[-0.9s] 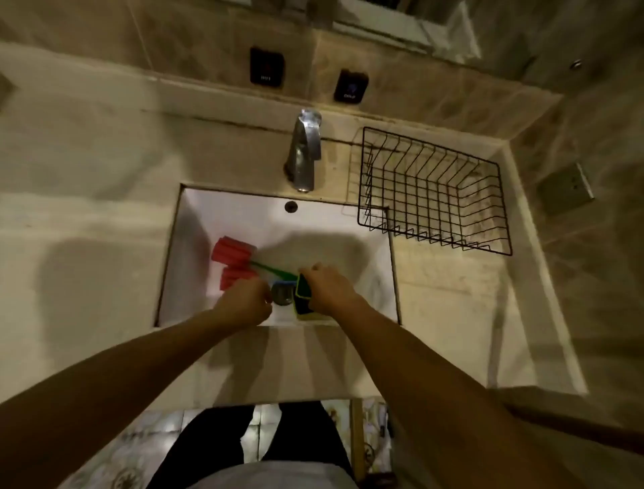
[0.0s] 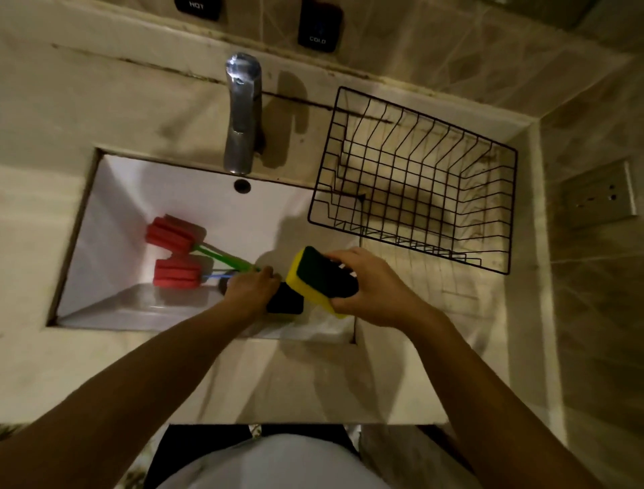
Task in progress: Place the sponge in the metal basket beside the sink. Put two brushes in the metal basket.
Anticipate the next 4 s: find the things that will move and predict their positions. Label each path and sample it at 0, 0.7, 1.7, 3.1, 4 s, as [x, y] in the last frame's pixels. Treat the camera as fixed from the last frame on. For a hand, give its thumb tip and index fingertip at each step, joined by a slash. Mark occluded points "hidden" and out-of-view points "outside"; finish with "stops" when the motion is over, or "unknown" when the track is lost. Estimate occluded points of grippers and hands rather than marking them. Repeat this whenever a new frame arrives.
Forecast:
yellow and dark green sponge: [322, 279] [360, 155] [371, 172] stops
yellow and dark green sponge: [284, 299] [300, 261] [385, 149] [373, 147] [373, 147]
red sponge brush with green handle: [197, 246] [197, 246] [197, 246] [186, 245] [391, 204]
red sponge brush with blue handle: [197, 274] [197, 274] [197, 274] [198, 276] [320, 253]
left hand: [267, 301]/[269, 282] [273, 288]/[287, 243] [362, 170]/[375, 123] [226, 276]/[234, 277] [346, 263]/[351, 266]
right hand: [329, 302]/[323, 252] [371, 172]/[371, 136] [443, 211]/[435, 193] [242, 260]/[245, 263] [445, 230]/[441, 229]

